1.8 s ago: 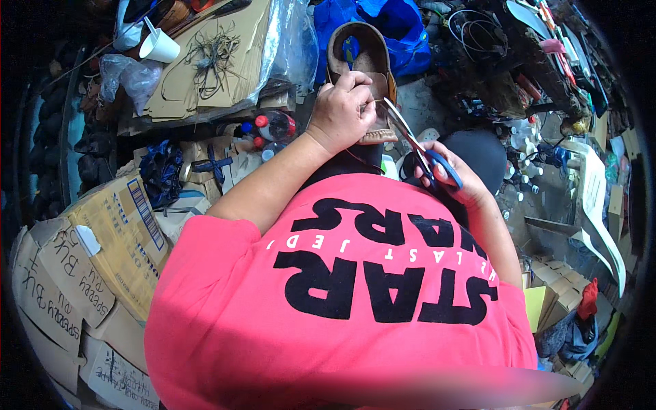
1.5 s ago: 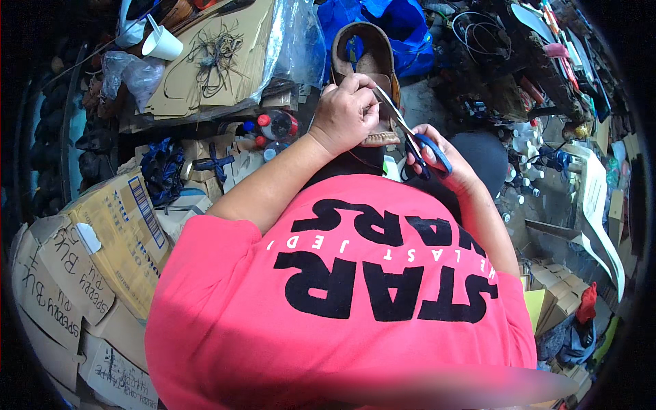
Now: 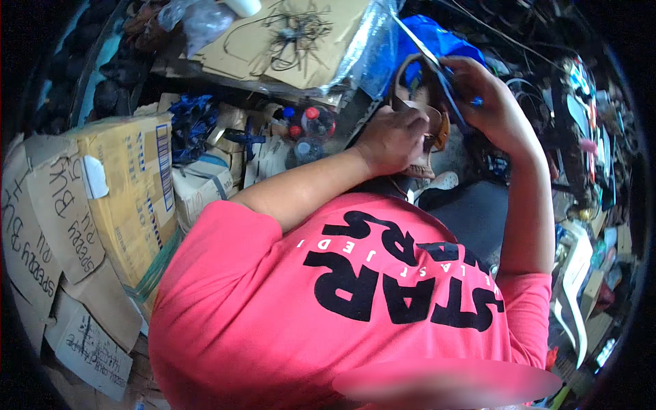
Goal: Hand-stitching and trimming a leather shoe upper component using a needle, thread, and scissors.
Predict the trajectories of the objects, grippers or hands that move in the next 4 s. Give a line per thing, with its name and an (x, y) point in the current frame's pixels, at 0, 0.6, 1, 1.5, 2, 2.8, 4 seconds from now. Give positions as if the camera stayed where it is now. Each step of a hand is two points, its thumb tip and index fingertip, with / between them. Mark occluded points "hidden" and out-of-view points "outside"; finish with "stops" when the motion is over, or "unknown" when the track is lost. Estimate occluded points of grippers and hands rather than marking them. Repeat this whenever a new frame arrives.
brown leather shoe upper: (424, 111) (422, 110) (433, 137) (441, 188) stops
blue-handled scissors: (436, 67) (305, 22) stops
needle with tan thread: hidden hidden hidden (483, 134) (506, 134) (522, 155) (513, 139)
left hand: (418, 140)/(424, 127) (410, 137)/(419, 122) (418, 127)/(418, 124) (476, 127)/(477, 131) (504, 135)/(499, 134) (519, 155)/(523, 152) (512, 138)/(512, 135)
right hand: (451, 106)/(438, 63) (358, 33)/(355, 13) (455, 94)/(447, 84) (498, 184)/(502, 160) (533, 143)/(524, 135) (527, 160)/(527, 154) (516, 145)/(508, 137)

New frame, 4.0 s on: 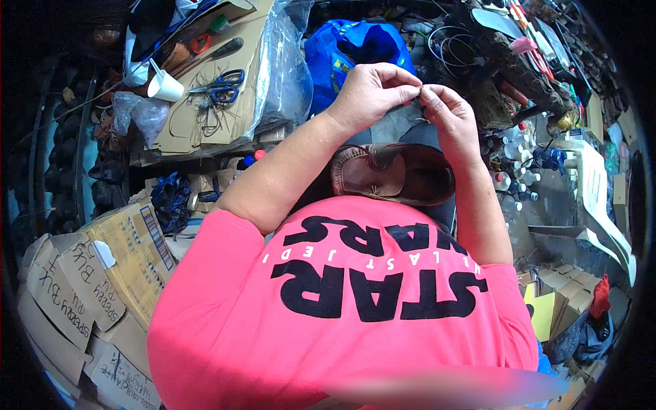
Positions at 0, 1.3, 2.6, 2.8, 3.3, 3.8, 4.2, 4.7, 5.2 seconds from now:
brown leather shoe upper: (393, 173) (393, 173) (393, 173) (393, 173) (402, 157) (454, 142) (383, 117) (343, 115) (349, 118)
needle with tan thread: (421, 89) (420, 100) (439, 109) (444, 106) (567, 206) hidden hidden hidden hidden
left hand: (416, 90)/(419, 86) (411, 97)/(413, 92) (350, 69)/(350, 67) (352, 71)/(351, 70) (441, 193)/(435, 178) (464, 136)/(468, 135) (393, 167)/(400, 161) (351, 108)/(376, 106) (373, 121)/(389, 123)
right hand: (426, 94)/(417, 90) (431, 100)/(424, 102) (510, 166)/(508, 166) (527, 166)/(523, 163) (614, 197)/(612, 194) (546, 166)/(536, 155) (428, 155)/(436, 154) (377, 132)/(396, 129) (392, 149)/(404, 145)

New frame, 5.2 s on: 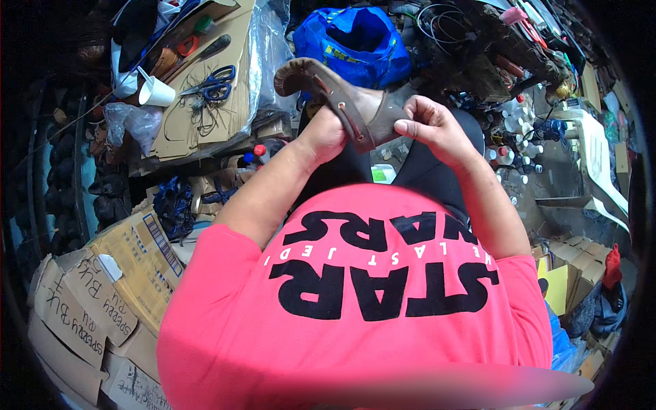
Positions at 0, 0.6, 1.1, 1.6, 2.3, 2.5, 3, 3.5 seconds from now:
brown leather shoe upper: (346, 102) (370, 111) (408, 115) (409, 138) (400, 140) (401, 140) (403, 142) (403, 146)
left hand: (371, 101)/(388, 103) (389, 140)/(399, 123) (417, 89)/(433, 98) (415, 110)/(427, 121) (387, 107)/(409, 121) (388, 109)/(410, 123) (395, 109)/(415, 126) (401, 116)/(419, 130)
right hand: (394, 128)/(405, 124) (428, 152)/(442, 163) (436, 145)/(425, 125) (433, 145)/(425, 148) (437, 148)/(429, 143) (422, 144)/(413, 133) (421, 147)/(411, 137) (419, 153)/(409, 144)

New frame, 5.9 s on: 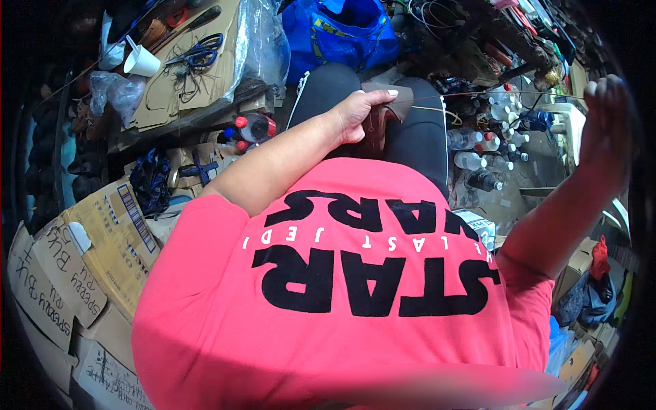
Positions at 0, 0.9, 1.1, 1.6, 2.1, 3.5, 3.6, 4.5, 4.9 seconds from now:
brown leather shoe upper: (381, 115) (378, 112) (378, 112) (376, 114) (375, 112) (383, 110) (377, 112) (364, 98) (364, 98)
needle with tan thread: hidden (390, 123) (390, 123) (388, 121) (381, 120) (338, 87) (353, 78) (387, 98) (407, 111)
left hand: (390, 90)/(395, 97) (383, 114)/(391, 103) (381, 114)/(389, 104) (369, 106)/(375, 102) (373, 111)/(382, 110) (262, 80)/(266, 76) (271, 51)/(273, 52) (368, 59)/(364, 54) (362, 75)/(363, 70)

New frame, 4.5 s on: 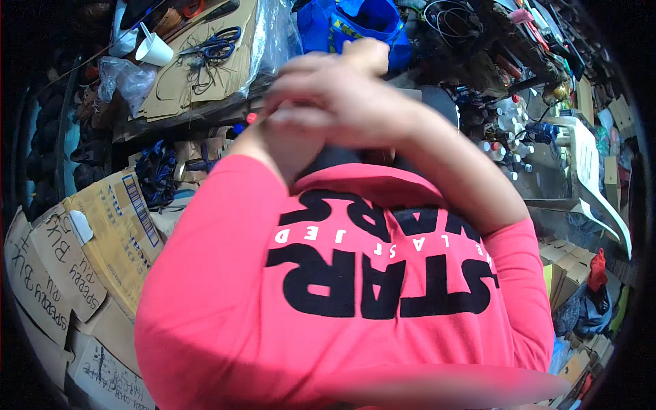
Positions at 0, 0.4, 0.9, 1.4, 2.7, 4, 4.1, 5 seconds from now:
brown leather shoe upper: (383, 154) (383, 154) (383, 154) (396, 117) (384, 116) (394, 116) stops
needle with tan thread: (415, 106) (434, 120) (434, 120) (448, 105) (416, 104) (378, 106) (379, 106) (434, 100)
left hand: (385, 64)/(381, 58) (378, 79)/(378, 74) (380, 40)/(376, 34) (386, 92)/(402, 103) (375, 88)/(398, 100) (386, 90)/(403, 102) (387, 90)/(403, 102) (385, 91)/(398, 99)
right hand: (279, 119)/(278, 104) (304, 134)/(305, 124) (453, 96)/(452, 88) (519, 105)/(516, 96) (437, 123)/(427, 109) (404, 113)/(396, 105) (408, 112)/(403, 104) (587, 78)/(565, 51)

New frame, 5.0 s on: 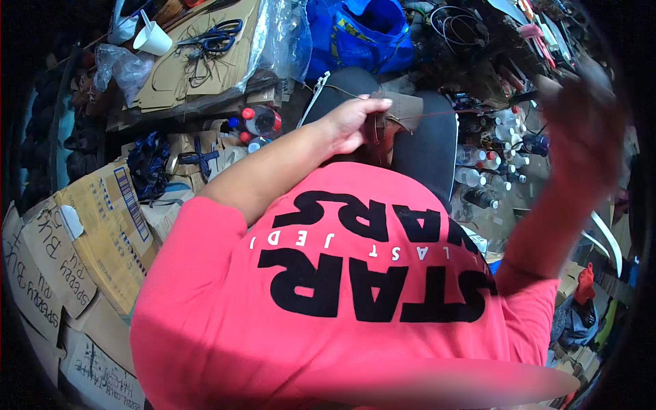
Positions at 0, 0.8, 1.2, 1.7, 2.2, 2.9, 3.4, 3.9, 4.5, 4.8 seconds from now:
brown leather shoe upper: (393, 121) (389, 122) (389, 122) (389, 122) (399, 130) (403, 133) stops
needle with tan thread: (436, 114) (410, 120) (405, 118) (408, 132) (408, 132) (431, 140) (425, 142) (421, 148) stops
left hand: (384, 94)/(397, 104) (320, 62)/(327, 79) (171, 29)/(192, 28) (363, 79)/(363, 67) (398, 127)/(409, 97) (398, 129)/(409, 105) stops
right hand: (594, 105)/(575, 76) (461, 156)/(471, 162) (465, 158)/(475, 164) (443, 111)/(451, 105) (415, 138)/(438, 118) (446, 154)/(445, 146) (432, 148)/(428, 141) (431, 152)/(427, 143) (421, 148)/(424, 144) (424, 150)/(426, 147)

